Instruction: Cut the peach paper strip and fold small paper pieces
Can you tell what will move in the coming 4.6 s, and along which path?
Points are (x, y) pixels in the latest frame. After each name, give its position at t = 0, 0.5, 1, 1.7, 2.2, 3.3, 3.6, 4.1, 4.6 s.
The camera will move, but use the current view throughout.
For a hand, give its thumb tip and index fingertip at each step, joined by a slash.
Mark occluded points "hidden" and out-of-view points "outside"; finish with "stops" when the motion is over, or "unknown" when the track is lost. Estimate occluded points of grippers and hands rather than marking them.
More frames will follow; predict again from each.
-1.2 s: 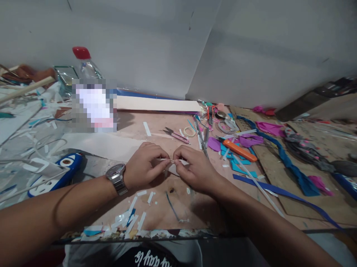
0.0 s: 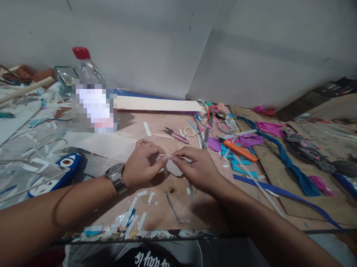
pale peach paper strip with pleated end: (171, 166) (170, 166) (170, 166) (169, 167) (168, 167) (167, 156) (166, 155) (169, 164) (170, 166)
left hand: (167, 157)/(166, 160) (161, 156)/(168, 158) (163, 158)/(170, 155) (159, 158)/(167, 161) (165, 159)/(164, 163) (154, 146)/(157, 144) (150, 144)/(155, 140) (165, 160)/(170, 159) (166, 158)/(164, 164)
right hand: (174, 158)/(170, 159) (174, 158)/(169, 159) (174, 157)/(170, 157) (174, 158)/(169, 159) (173, 159)/(169, 159) (180, 149)/(179, 148) (181, 148)/(180, 146) (173, 159)/(169, 159) (173, 157)/(172, 159)

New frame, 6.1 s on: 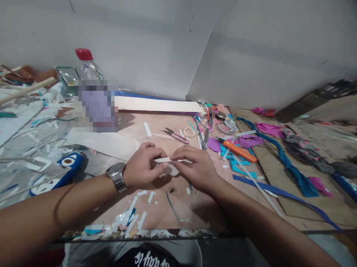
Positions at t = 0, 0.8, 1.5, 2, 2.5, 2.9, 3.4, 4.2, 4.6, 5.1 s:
pale peach paper strip with pleated end: (170, 167) (159, 164) (172, 168) (171, 169) (171, 170) (171, 170) (171, 169) (173, 173) (171, 172) (171, 170)
left hand: (166, 163)/(167, 165) (147, 125)/(143, 130) (168, 158)/(168, 160) (170, 165)/(167, 164) (168, 160)/(168, 164) (169, 161)/(168, 164) (166, 166)/(168, 167) (170, 165)/(167, 168) (169, 162)/(167, 169) (168, 162)/(165, 168)

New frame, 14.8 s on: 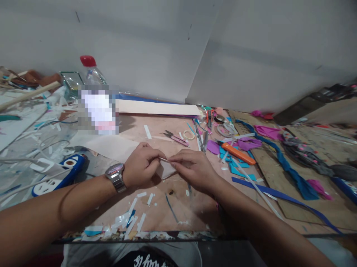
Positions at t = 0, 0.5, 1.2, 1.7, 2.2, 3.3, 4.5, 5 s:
pale peach paper strip with pleated end: (167, 168) (166, 166) (164, 163) (165, 164) (164, 164) (167, 171) (166, 173) (163, 175)
left hand: (157, 159)/(167, 161) (156, 156)/(159, 156) (154, 152)/(160, 147) (156, 152)/(160, 151) (156, 152)/(159, 147) (165, 164)/(165, 166) (167, 164)/(168, 169) (166, 164)/(162, 173)

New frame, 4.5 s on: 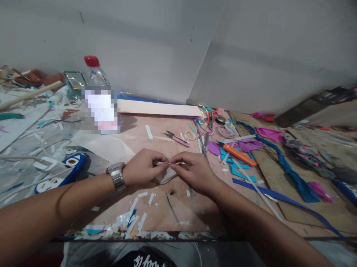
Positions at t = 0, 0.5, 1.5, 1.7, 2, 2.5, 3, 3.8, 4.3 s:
left hand: (169, 165)/(169, 170) (167, 165)/(163, 173) (161, 171)/(165, 174) (162, 169)/(166, 173) (168, 176)/(166, 177) (163, 174)/(165, 175) (172, 169)/(165, 174) (170, 167)/(164, 174) (171, 167)/(169, 170)

